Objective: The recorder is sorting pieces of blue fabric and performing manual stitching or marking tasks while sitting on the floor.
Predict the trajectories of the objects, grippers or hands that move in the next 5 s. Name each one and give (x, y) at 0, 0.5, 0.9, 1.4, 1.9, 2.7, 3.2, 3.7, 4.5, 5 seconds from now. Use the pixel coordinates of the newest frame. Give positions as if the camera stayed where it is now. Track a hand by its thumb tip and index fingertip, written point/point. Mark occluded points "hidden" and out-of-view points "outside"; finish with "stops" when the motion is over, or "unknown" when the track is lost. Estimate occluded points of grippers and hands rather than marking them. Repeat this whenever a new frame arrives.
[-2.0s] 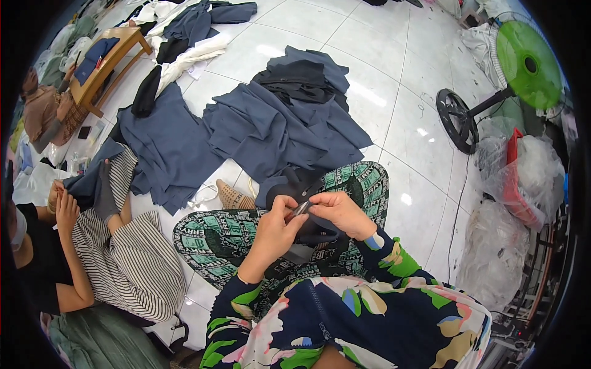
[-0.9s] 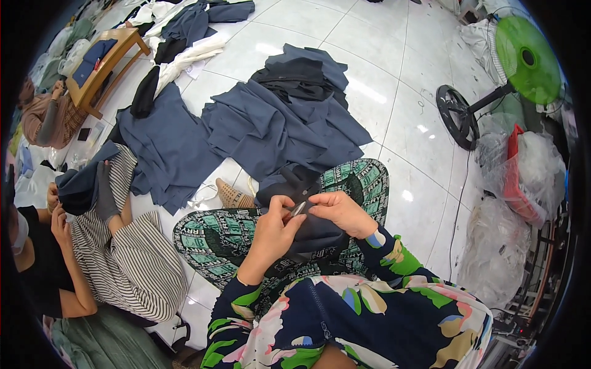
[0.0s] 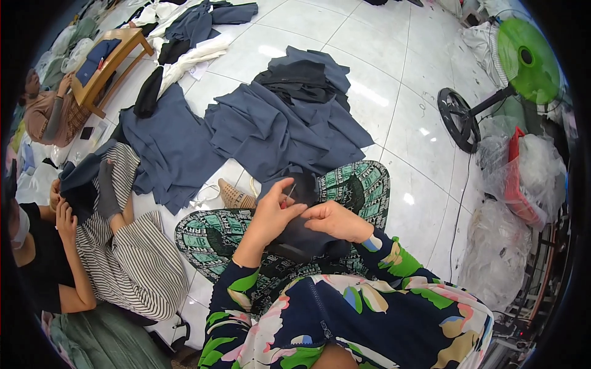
red-handled thread snips: (287, 196) (280, 190) (295, 214) (298, 215) (297, 214) (298, 215) (298, 216) (299, 216) (288, 201) (287, 204)
left hand: (302, 207)/(290, 182) (295, 191)/(287, 182) (298, 222)/(290, 211) (303, 224)/(292, 212) (301, 223)/(290, 210) (304, 225)/(291, 211) (304, 224)/(291, 210) (305, 223)/(294, 210) (302, 199)/(292, 201) (297, 210)/(289, 199)
right hand: (308, 226)/(297, 222) (311, 217)/(301, 211) (314, 220)/(302, 216) (315, 222)/(303, 218) (315, 221)/(303, 216) (316, 221)/(303, 215) (316, 222)/(303, 215) (315, 223)/(304, 214) (308, 209)/(306, 214) (307, 209)/(303, 211)

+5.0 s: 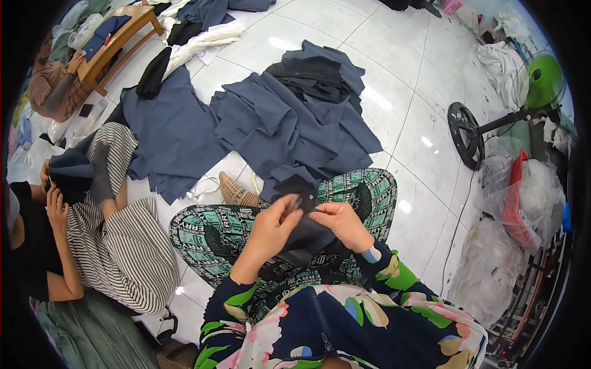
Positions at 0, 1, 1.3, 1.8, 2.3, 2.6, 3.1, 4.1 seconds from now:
dark blue-gray garment: (307, 229) (316, 235) (317, 236) (316, 235) (311, 231) (308, 230) (312, 236) (296, 220)
red-handled thread snips: (292, 207) (306, 218) (307, 218) (304, 214) (285, 196) (285, 196) (299, 218) (262, 191)
left hand: (302, 215)/(294, 201) (312, 226)/(300, 214) (311, 225)/(301, 214) (312, 221)/(301, 212) (308, 193)/(293, 175) (300, 199)/(291, 191) (305, 226)/(295, 213) (281, 188)/(267, 176)
right hand: (312, 213)/(307, 215) (317, 214)/(310, 214) (317, 215)/(310, 214) (317, 217)/(311, 216) (315, 216)/(310, 216) (314, 213)/(308, 212) (313, 217)/(307, 214) (305, 213)/(301, 204)

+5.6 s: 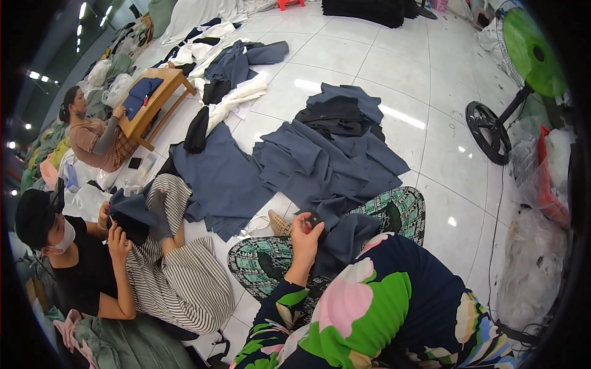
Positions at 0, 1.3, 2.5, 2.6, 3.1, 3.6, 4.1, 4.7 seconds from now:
dark blue-gray garment: (340, 235) (338, 241) (351, 248) (353, 249) (355, 249) stops
red-handled thread snips: (307, 224) (309, 221) (335, 244) (338, 242) (341, 241) stops
left hand: (323, 223)/(311, 214) (332, 219)/(310, 195) (344, 251)/(334, 239) (345, 250)/(334, 240) (348, 248)/(335, 238) stops
right hand: (301, 343)/(278, 340) (331, 231)/(330, 221) (349, 238)/(344, 239) stops

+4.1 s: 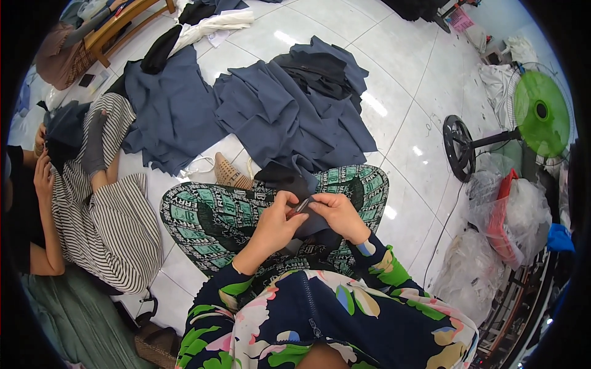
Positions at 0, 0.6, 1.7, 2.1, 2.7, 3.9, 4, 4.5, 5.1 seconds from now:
dark blue-gray garment: (312, 222) (312, 223) (314, 221) (315, 221) (315, 223) (304, 216) (303, 214) (312, 217) (312, 217)
red-handled thread snips: (299, 208) (300, 208) (303, 205) (303, 206) (303, 207) (281, 196) (275, 192) (302, 200) (304, 200)
left hand: (304, 216)/(293, 203) (305, 215)/(294, 202) (309, 213)/(299, 202) (309, 214)/(298, 203) (310, 215)/(298, 203) (299, 188)/(290, 181) (295, 186)/(288, 182) (309, 204)/(300, 196) (309, 203)/(300, 196)

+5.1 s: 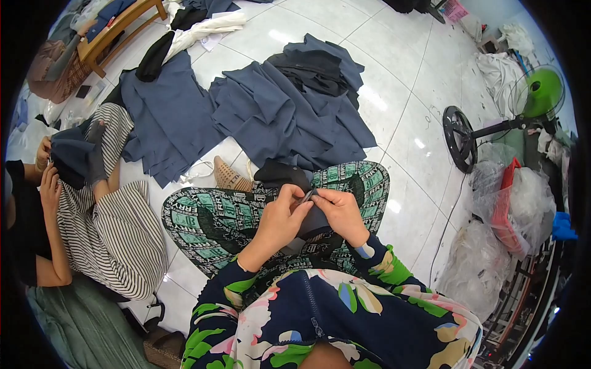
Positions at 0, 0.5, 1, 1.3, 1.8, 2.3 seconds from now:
red-handled thread snips: (303, 200) (303, 201) (300, 202) (276, 193) (282, 198) (279, 186)
left hand: (308, 203)/(299, 196) (308, 203)/(299, 197) (309, 202)/(302, 201) (299, 189)/(287, 178) (304, 189)/(296, 185) (291, 184)/(289, 179)

